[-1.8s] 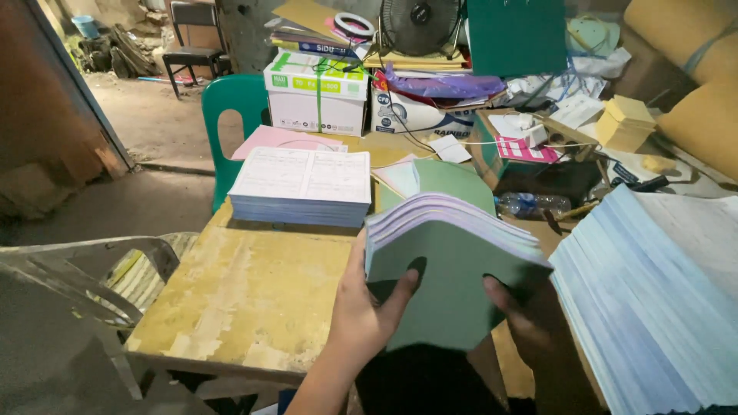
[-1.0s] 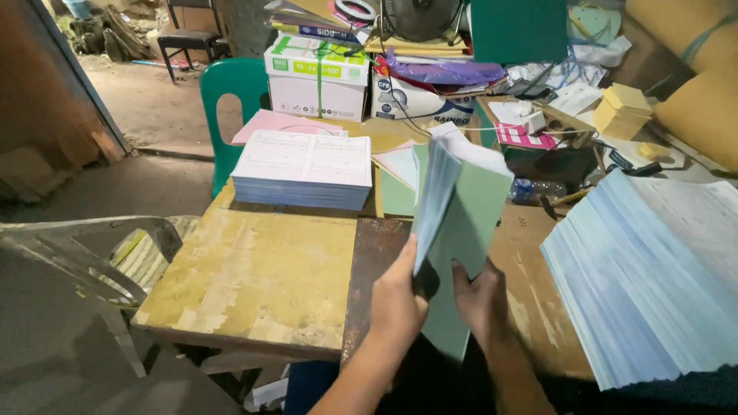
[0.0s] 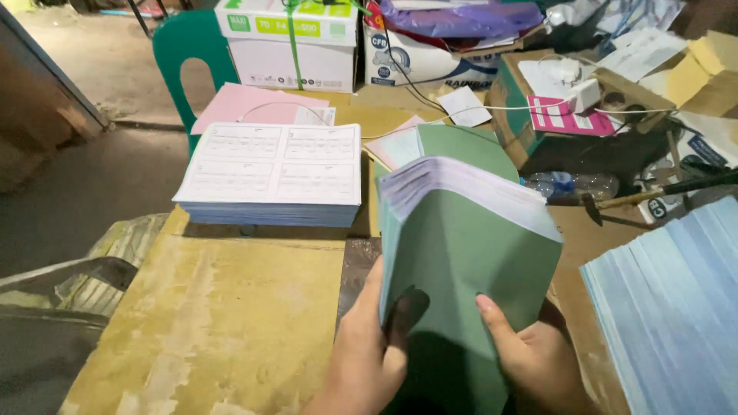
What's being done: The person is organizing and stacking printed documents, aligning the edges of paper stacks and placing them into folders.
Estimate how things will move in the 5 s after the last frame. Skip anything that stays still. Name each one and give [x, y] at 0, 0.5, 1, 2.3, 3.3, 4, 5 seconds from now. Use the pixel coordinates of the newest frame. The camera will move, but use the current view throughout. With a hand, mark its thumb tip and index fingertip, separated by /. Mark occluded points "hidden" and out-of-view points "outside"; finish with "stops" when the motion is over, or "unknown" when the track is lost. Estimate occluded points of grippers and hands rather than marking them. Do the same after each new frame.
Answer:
paper stack with green cover: [461, 277] [475, 313] [490, 338] [482, 308] [523, 382] [494, 385] [486, 278]
left hand: [402, 303]/[396, 251] [390, 298]/[379, 271] [412, 316]/[427, 267] [430, 329]/[431, 276] [471, 387]/[436, 276] [429, 366]/[397, 303] [445, 332]/[439, 259]

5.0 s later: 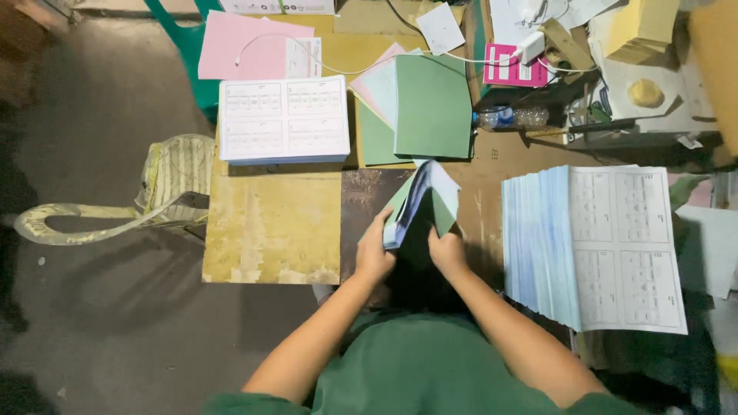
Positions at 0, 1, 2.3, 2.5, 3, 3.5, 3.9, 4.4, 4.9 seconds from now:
paper stack with green cover: [419, 210] [415, 261] [412, 252] [414, 253] [418, 220] [413, 258] [412, 257] [415, 247] [414, 263]
left hand: [389, 247]/[387, 211] [386, 266]/[373, 235] [385, 262]/[375, 231] [384, 261]/[383, 242] [378, 256]/[378, 223] [386, 263]/[376, 239] [375, 264]/[370, 236] [383, 261]/[379, 233] [388, 267]/[379, 242]
right hand: [429, 229]/[435, 248] [445, 266]/[438, 242] [434, 264]/[446, 268] [436, 259]/[439, 251] [426, 235]/[440, 255] [436, 264]/[440, 230] [435, 265]/[432, 239] [443, 274]/[442, 256] [435, 271]/[433, 240]

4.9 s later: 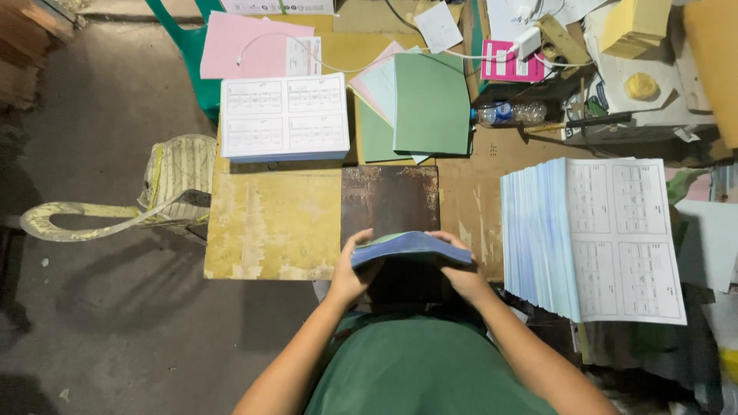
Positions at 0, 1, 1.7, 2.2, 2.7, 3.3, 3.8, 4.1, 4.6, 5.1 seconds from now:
paper stack with green cover: [411, 256] [404, 264] [396, 235] [394, 231] [393, 236] [395, 240] [398, 245] [397, 236] [388, 243] [374, 238]
left hand: [385, 259]/[375, 235] [375, 258]/[370, 242] [353, 231]/[340, 218] [348, 246]/[337, 225] [345, 245]/[330, 223] [353, 247]/[338, 226] [350, 252]/[340, 237] [349, 235]/[340, 231] [406, 244]/[401, 240] [394, 237]/[388, 237]
right hand: [431, 264]/[429, 233] [404, 256]/[386, 239] [435, 223]/[441, 218] [437, 243]/[441, 224] [436, 237]/[441, 226] [421, 227]/[447, 239] [439, 250]/[439, 231] [444, 230]/[453, 232] [424, 238]/[437, 229] [402, 245]/[409, 233]

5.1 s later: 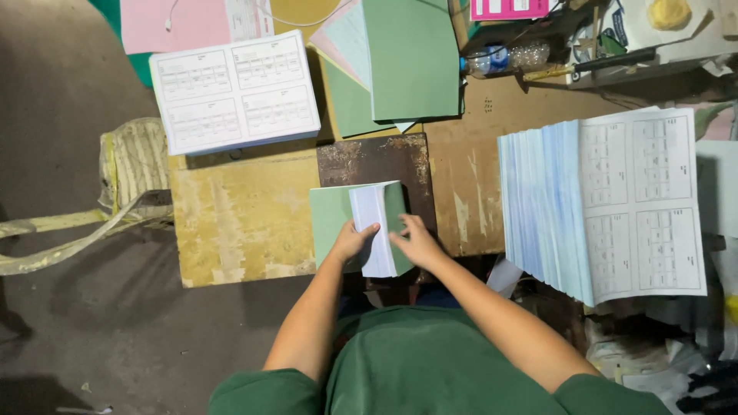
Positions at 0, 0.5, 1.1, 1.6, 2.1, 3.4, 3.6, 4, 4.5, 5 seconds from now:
paper stack with green cover: [362, 228] [367, 229] [361, 232] [392, 246] [391, 236] [391, 233] [389, 226] [483, 243] [661, 219] [635, 208]
left hand: [385, 225]/[378, 222] [381, 223]/[374, 222] [397, 229]/[382, 226] [365, 245]/[347, 236] [330, 251]/[312, 224] [332, 248]/[321, 232] [315, 243]/[316, 236] [420, 202]/[413, 178] [673, 126]/[657, 116] [631, 123]/[608, 114]
right hand: [394, 235]/[400, 218] [403, 211]/[406, 215] [424, 228]/[412, 227] [448, 233]/[442, 223] [445, 237]/[445, 232] [443, 234]/[439, 215] [441, 233]/[443, 226] [528, 306]/[536, 288] [670, 299]/[672, 279] [642, 278]/[641, 269]

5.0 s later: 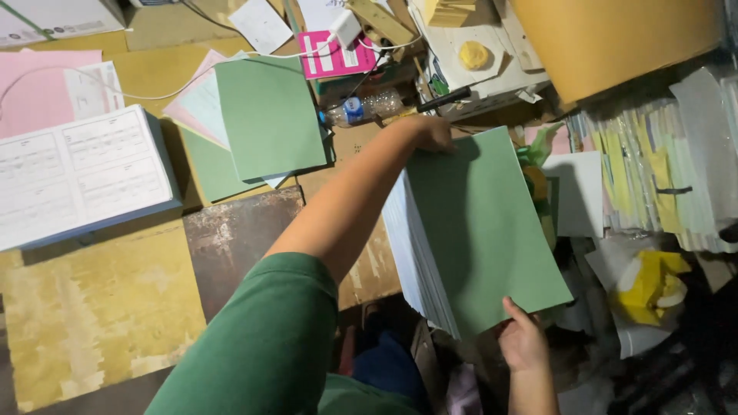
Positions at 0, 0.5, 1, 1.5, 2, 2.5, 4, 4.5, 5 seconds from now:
left hand: [457, 153]/[443, 147] [462, 152]/[451, 141] [460, 149]/[452, 142] [453, 150]/[453, 143] [471, 242]/[480, 228] [459, 234]/[472, 224] [412, 270]/[407, 228] [426, 256]/[409, 212] [443, 254]/[435, 212]
right hand: [508, 299]/[508, 290] [511, 301]/[502, 288] [509, 298]/[507, 318] [506, 301]/[500, 295] [502, 284]/[505, 296] [444, 307]/[462, 299] [444, 293]/[461, 292] [452, 308]/[468, 287] [451, 311]/[466, 291]

